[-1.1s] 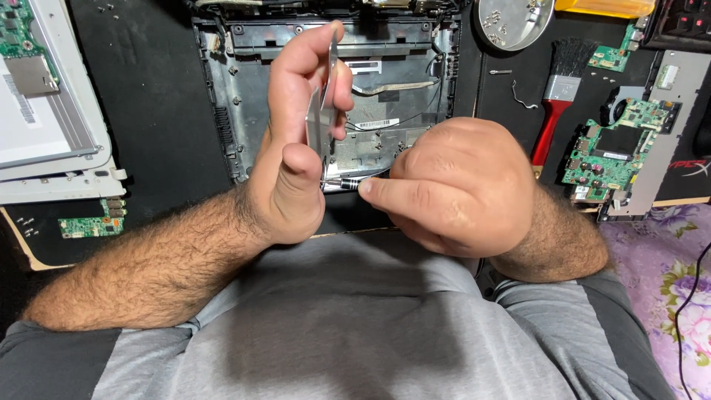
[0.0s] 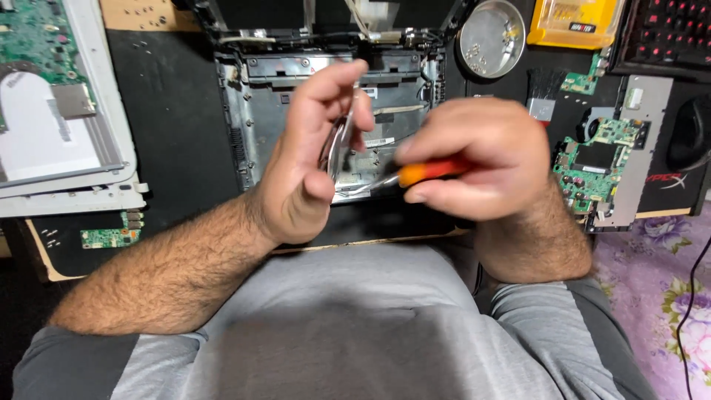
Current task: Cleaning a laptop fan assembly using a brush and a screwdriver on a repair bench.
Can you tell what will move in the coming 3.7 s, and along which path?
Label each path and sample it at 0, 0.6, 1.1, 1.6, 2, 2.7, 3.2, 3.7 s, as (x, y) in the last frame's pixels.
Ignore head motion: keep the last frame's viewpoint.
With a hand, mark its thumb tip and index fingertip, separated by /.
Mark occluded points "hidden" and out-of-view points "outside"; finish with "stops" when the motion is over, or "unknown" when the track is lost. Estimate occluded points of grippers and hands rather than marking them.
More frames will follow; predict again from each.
laptop fan assembly with gray metal plate: (341, 136) (391, 151) (388, 134) (407, 102) (417, 108) (418, 119) (420, 122) (417, 131)
red and orange screwdriver: (413, 174) (532, 145) (503, 128) (530, 117) (539, 121) (549, 132) (548, 144) (547, 148)
left hand: (315, 186)/(356, 67) (378, 172)/(400, 129) (354, 175)/(373, 85) (349, 118)/(370, 110) (343, 124)/(367, 132) (346, 129)/(360, 150) (347, 133)/(361, 147) (349, 148)/(374, 126)
right hand: (407, 199)/(398, 154) (443, 102)/(490, 134) (415, 122)/(472, 130) (441, 94)/(492, 113) (447, 103)/(502, 116) (454, 113)/(507, 129) (456, 113)/(509, 135) (453, 122)/(503, 138)

